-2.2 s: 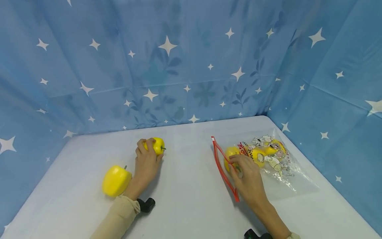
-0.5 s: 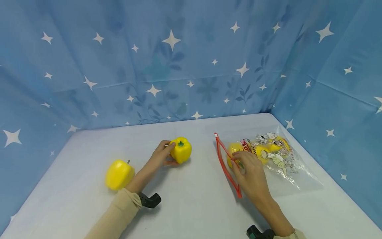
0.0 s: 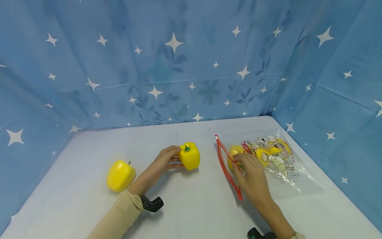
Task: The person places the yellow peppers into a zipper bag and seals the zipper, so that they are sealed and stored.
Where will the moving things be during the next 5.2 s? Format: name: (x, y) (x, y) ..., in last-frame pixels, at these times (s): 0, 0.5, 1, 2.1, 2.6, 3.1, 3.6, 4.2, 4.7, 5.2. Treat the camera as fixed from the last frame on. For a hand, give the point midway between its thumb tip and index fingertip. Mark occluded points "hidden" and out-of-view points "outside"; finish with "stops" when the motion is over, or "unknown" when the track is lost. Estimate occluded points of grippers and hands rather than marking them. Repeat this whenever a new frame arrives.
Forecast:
yellow bell pepper: (190, 156) (196, 158) (204, 166) (222, 172) (222, 171) (225, 172) (226, 171) (228, 167) stops
left hand: (185, 150) (192, 152) (200, 160) (219, 165) (216, 162) (224, 168) (227, 169) (231, 166) stops

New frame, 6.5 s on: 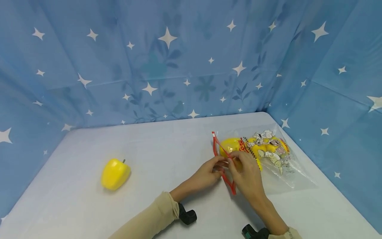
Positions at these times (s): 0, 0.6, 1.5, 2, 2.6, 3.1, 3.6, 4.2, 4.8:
yellow bell pepper: (116, 175) (116, 175) (116, 175) (116, 175) (116, 175) (122, 170) (122, 170) (123, 170) (141, 169)
left hand: (230, 167) (201, 166) (151, 166) (130, 162) (119, 162) (119, 164) (120, 165) (121, 165) (137, 162)

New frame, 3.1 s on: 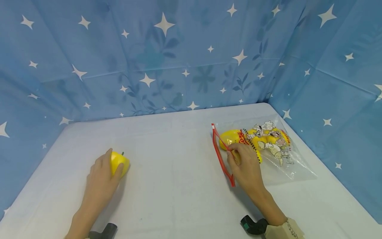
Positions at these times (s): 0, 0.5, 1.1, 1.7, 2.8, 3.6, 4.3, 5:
yellow bell pepper: (118, 165) (118, 165) (119, 165) (137, 164) (172, 156) (189, 153) (209, 157) (220, 159)
left hand: (117, 158) (118, 159) (119, 159) (135, 156) (168, 150) (189, 150) (207, 152) (221, 154)

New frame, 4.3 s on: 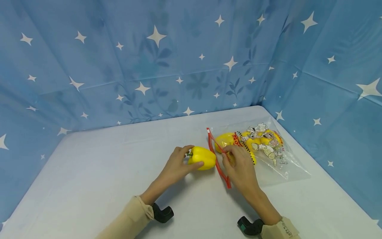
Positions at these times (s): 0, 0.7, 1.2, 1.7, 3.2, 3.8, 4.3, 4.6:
yellow bell pepper: (202, 159) (214, 160) (220, 159) (223, 159) hidden hidden hidden hidden
left hand: (202, 155) (216, 157) (221, 160) (226, 158) (209, 137) (217, 132) stops
right hand: (226, 155) (226, 154) (226, 154) (226, 155) (223, 159) (221, 157) (218, 126) (217, 125)

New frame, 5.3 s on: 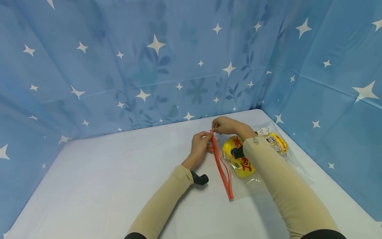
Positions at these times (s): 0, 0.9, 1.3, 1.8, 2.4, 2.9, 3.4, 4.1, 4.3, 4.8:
left hand: (217, 135) (217, 139) (219, 144) (221, 150) (223, 157) (225, 166) (226, 172) (228, 174) (229, 176) (229, 179)
right hand: (217, 132) (216, 130) (217, 128) (218, 128) (222, 126) (221, 126) (220, 126) (223, 125) stops

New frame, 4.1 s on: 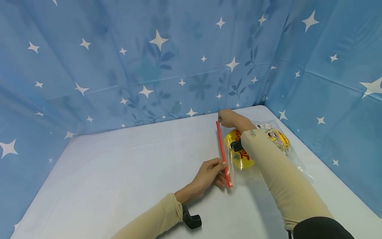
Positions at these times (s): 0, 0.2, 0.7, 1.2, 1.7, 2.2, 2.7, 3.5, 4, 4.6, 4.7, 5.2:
left hand: (231, 170) (232, 173) (232, 175) (231, 178) (232, 180) (232, 177) (226, 174) (220, 172) (223, 172) (222, 173) (222, 174) (225, 179)
right hand: (226, 122) (227, 120) (227, 120) (229, 118) (230, 118) (226, 118) (229, 139) (227, 173) (229, 169) (231, 174) (229, 170) (221, 168)

